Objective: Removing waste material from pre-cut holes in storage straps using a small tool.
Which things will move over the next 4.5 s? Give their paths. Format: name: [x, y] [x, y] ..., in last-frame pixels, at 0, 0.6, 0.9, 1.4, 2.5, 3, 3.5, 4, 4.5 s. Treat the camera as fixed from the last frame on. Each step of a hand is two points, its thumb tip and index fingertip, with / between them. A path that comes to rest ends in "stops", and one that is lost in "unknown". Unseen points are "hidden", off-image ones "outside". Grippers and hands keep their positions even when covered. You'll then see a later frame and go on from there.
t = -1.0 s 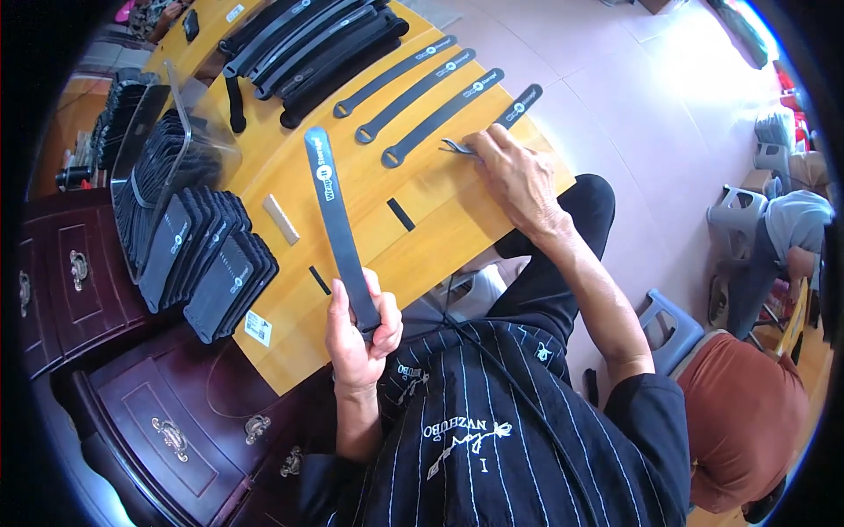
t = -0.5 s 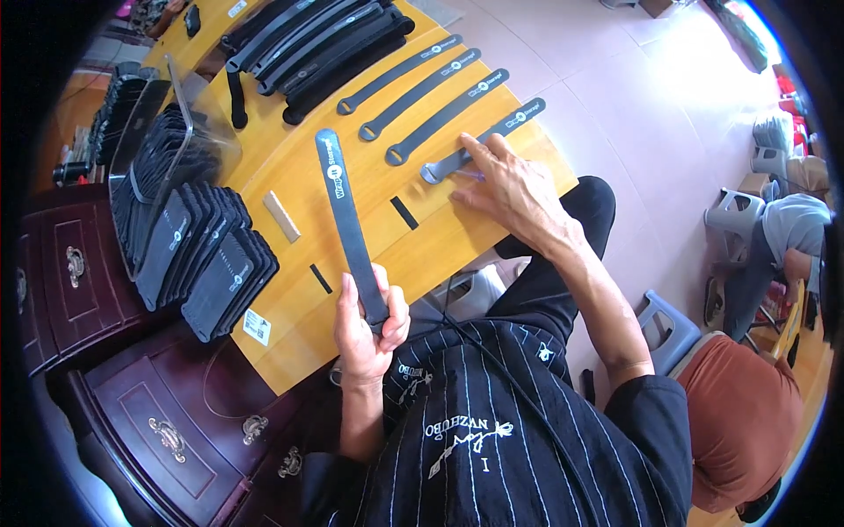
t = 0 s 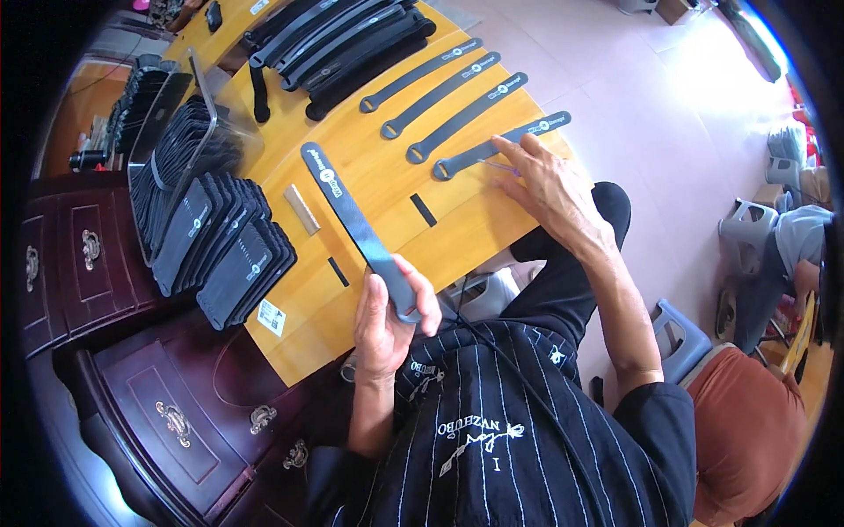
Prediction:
stack of gray storage straps: [359, 229] [356, 233] [364, 237] [366, 271] [425, 307] [426, 305] [366, 290] [372, 242] [389, 251]
small metal tool: [504, 167] [471, 248] [466, 252] [466, 250] [444, 223] [442, 218] [454, 215] [478, 238] [487, 238]
left hand: [366, 276]/[408, 265] [409, 241]/[409, 210] [431, 242]/[416, 209] [442, 250]/[412, 219] [442, 233]/[420, 231] [440, 233]/[420, 228] [433, 246]/[406, 231] [476, 246]/[450, 214] [496, 275]/[484, 247]
right hand: [499, 181]/[501, 137] [493, 268]/[496, 253] [486, 269]/[484, 251] [485, 267]/[483, 248] [455, 237]/[450, 226] [452, 232]/[448, 214] [469, 226]/[462, 208] [514, 261]/[501, 232] [512, 249]/[503, 231]

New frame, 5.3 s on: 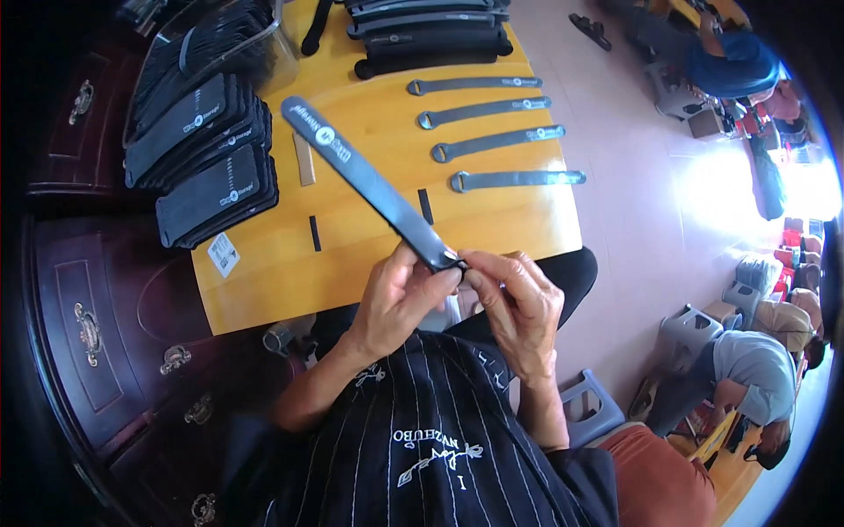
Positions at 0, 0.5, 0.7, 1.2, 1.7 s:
stack of gray storage straps: [378, 192] [393, 169] [440, 200] [434, 175] [461, 201]
small metal tool: [454, 257] [459, 226] [462, 230] [467, 239] [474, 249]
left hand: [454, 274]/[450, 256] [446, 255]/[454, 244] [458, 280]/[463, 283] [427, 249]/[442, 260] [419, 249]/[442, 278]
right hand: [472, 275]/[473, 254] [473, 243]/[475, 223] [506, 203]/[508, 189] [511, 287]/[515, 255] [461, 268]/[473, 207]

